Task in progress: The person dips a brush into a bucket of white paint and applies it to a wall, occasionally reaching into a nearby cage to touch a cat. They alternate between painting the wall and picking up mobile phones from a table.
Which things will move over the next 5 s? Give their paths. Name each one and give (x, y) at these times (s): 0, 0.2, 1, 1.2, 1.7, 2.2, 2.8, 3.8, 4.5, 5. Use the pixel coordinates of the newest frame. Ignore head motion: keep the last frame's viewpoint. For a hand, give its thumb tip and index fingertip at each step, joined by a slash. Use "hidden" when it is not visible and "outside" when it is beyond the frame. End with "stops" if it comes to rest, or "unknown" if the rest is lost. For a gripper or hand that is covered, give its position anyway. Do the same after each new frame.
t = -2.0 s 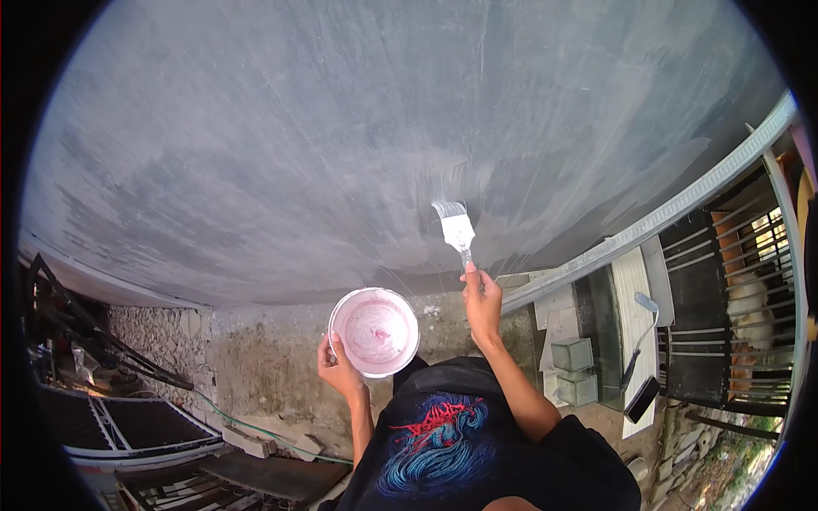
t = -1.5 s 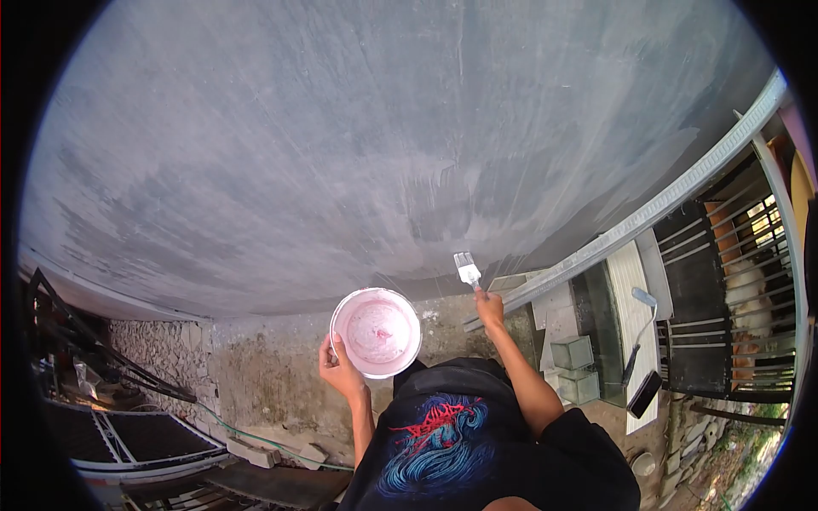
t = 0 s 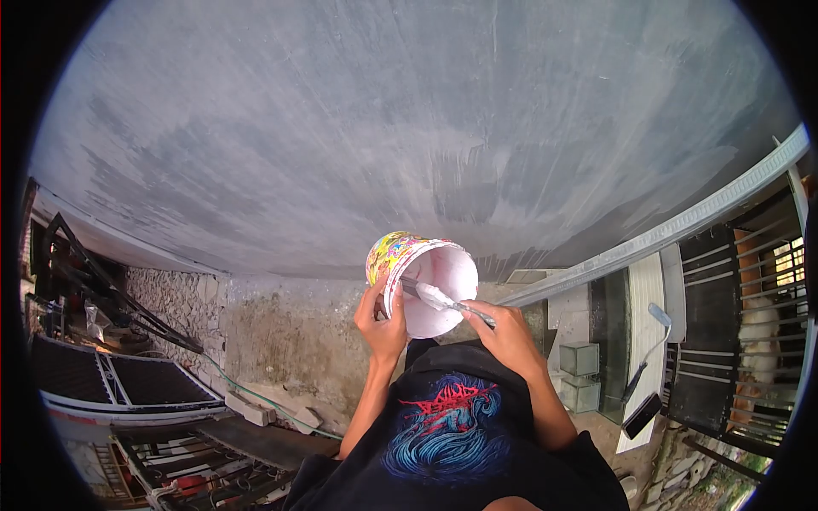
small plastic paint bucket: (423, 282) (420, 284) (402, 293) (399, 297) (407, 296) (404, 300) (402, 300) (407, 300) (389, 310) (349, 287)
white paintbrush: (437, 298) (452, 290) (521, 230) (506, 258) (522, 203) (516, 211) (544, 217) (517, 246) (502, 241) (481, 259)
left hand: (397, 289)/(386, 275) (388, 286)/(378, 275) (359, 291)/(357, 286) (356, 296)/(354, 290) (365, 293)/(362, 289) (363, 299)/(360, 294) (361, 297)/(358, 292) (365, 298)/(362, 293) (349, 309)/(345, 304) (311, 279)/(311, 275)
right hand: (470, 317)/(469, 305) (497, 311)/(493, 308) (529, 270)/(520, 276) (514, 276)/(512, 284) (536, 244)/(520, 255) (530, 253)/(521, 260) (554, 258)/(539, 267) (525, 272)/(526, 280) (509, 265)/(505, 276) (486, 276)/(488, 284)

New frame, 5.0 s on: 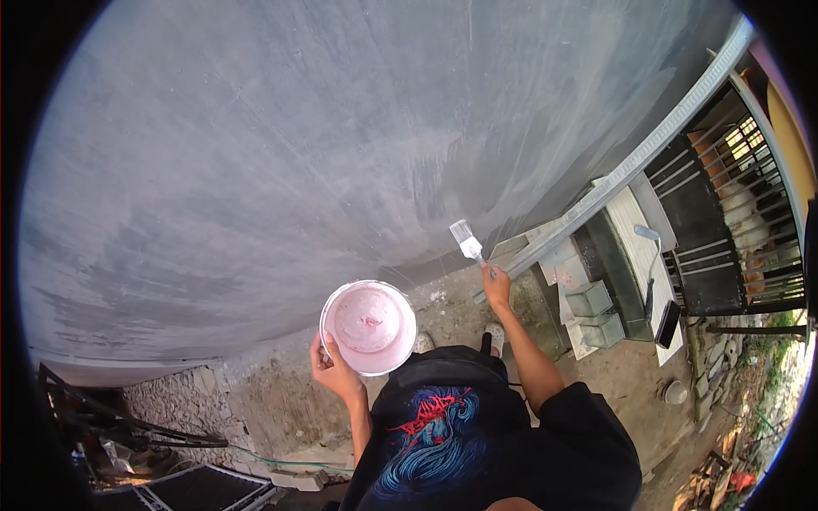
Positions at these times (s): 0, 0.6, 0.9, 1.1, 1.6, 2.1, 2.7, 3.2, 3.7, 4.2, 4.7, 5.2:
small plastic paint bucket: (368, 328) (347, 323) (339, 321) (335, 322) (376, 310) (423, 335) (404, 339) (393, 314) (371, 321) (357, 327) (358, 335) (359, 334)
white paintbrush: (472, 248) (462, 238) (453, 278) (486, 245) (447, 252) (459, 248) (542, 229) (413, 317) (409, 315) (454, 279) (439, 228) (452, 267)
left hand: (328, 337)/(324, 332) (309, 320)/(308, 315) (300, 319)/(300, 314) (298, 322)/(297, 317) (335, 313)/(331, 310) (384, 346)/(378, 343) (366, 352)/(361, 349) (363, 324)/(352, 317) (340, 332)/(333, 326) (322, 337)/(323, 334) (323, 347)/(325, 345) (323, 344)/(323, 341)
right hand: (484, 262)/(487, 269) (475, 271)/(468, 282) (462, 289)/(467, 296) (481, 271)/(485, 273) (461, 283)/(464, 276) (483, 269)/(483, 266) (550, 256)/(551, 255) (467, 337)/(446, 321) (455, 329)/(456, 321) (479, 301)/(473, 307) (467, 272)/(461, 273) (464, 278)/(464, 284)

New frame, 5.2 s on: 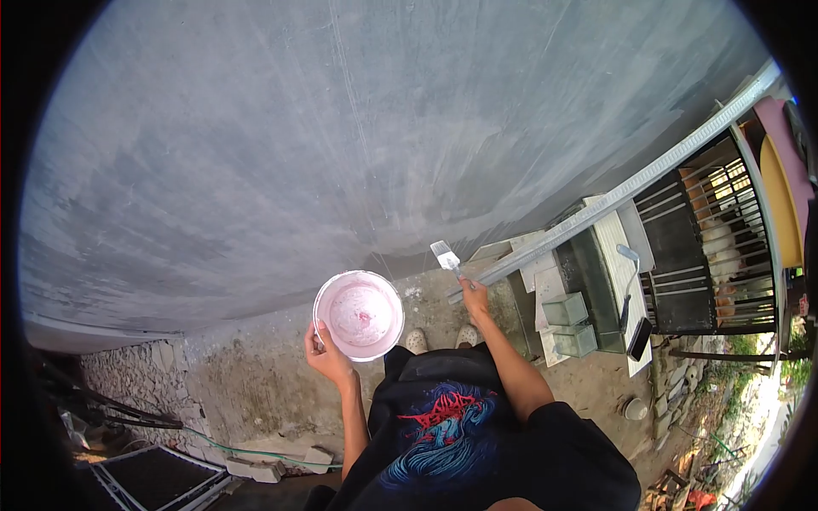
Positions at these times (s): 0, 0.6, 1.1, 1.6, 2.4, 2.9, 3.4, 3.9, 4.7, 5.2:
small plastic paint bucket: (359, 316) (360, 314) (362, 312) (367, 307) (365, 294) (364, 284) (369, 287) (365, 295) (370, 303) (359, 318)
white paintbrush: (449, 261) (468, 224) (468, 236) (458, 245) (467, 248) (485, 230) (479, 221) (466, 219) (443, 223) (437, 235)
left hand: (320, 322)/(318, 320) (321, 321)/(319, 318) (323, 316)/(322, 313) (326, 311)/(325, 307) (325, 295)/(324, 293) (326, 285)/(324, 284) (331, 289)/(329, 286) (326, 299)/(323, 296) (331, 305)/(328, 302) (322, 320)/(319, 317)
right hand: (460, 273)/(458, 279) (482, 261)/(476, 264) (482, 257)/(476, 264) (472, 267)/(471, 272) (478, 264)/(478, 268) (502, 262)/(491, 266) (496, 246)/(490, 255) (486, 253)/(480, 257) (465, 254)/(463, 258) (454, 261)/(446, 272)

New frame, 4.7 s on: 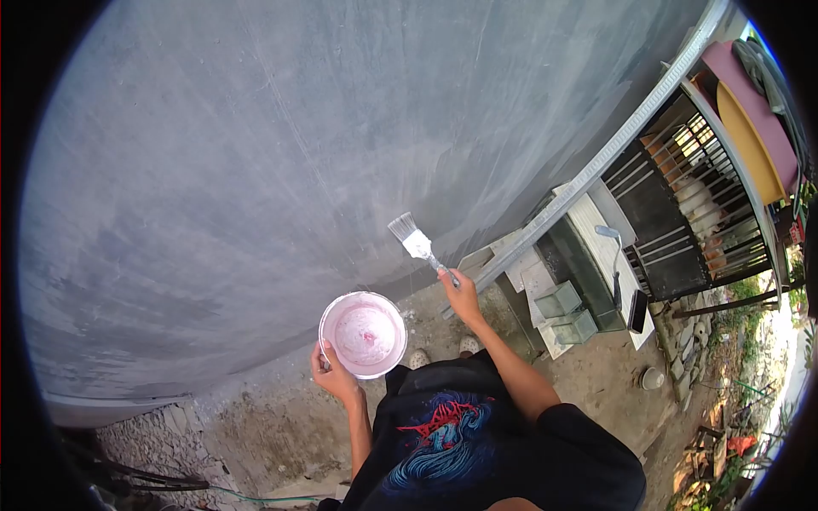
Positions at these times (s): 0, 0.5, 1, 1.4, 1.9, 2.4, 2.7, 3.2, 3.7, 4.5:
small plastic paint bucket: (363, 335) (356, 351) (363, 333) (376, 335) (450, 315) (517, 338) (540, 345) (561, 335) (564, 336) (577, 341)
white paintbrush: (418, 245) (415, 257) (415, 260) (420, 251) (488, 338) (535, 346) (558, 346) (578, 336) (580, 338) (593, 346)
black smartphone: (638, 310) (638, 310) (638, 310) (638, 310) (638, 310) (638, 310) (639, 305) (636, 296) (624, 287) (623, 293)
left hand: (326, 344)/(323, 341) (321, 359)/(318, 357) (325, 338)/(322, 335) (342, 330)/(340, 329) (423, 298)/(417, 296) (495, 319)/(487, 315) (521, 330)/(511, 327) (545, 323)/(534, 320) (550, 323)/(539, 320) (564, 326)/(554, 322)
right hand: (444, 270)/(444, 274) (436, 279)/(431, 291) (435, 283)/(437, 290) (451, 285)/(446, 296) (516, 360)/(513, 365) (630, 324)/(639, 325) (634, 311)/(649, 309) (630, 307)/(650, 294) (618, 298)/(636, 289) (627, 312)/(645, 304)

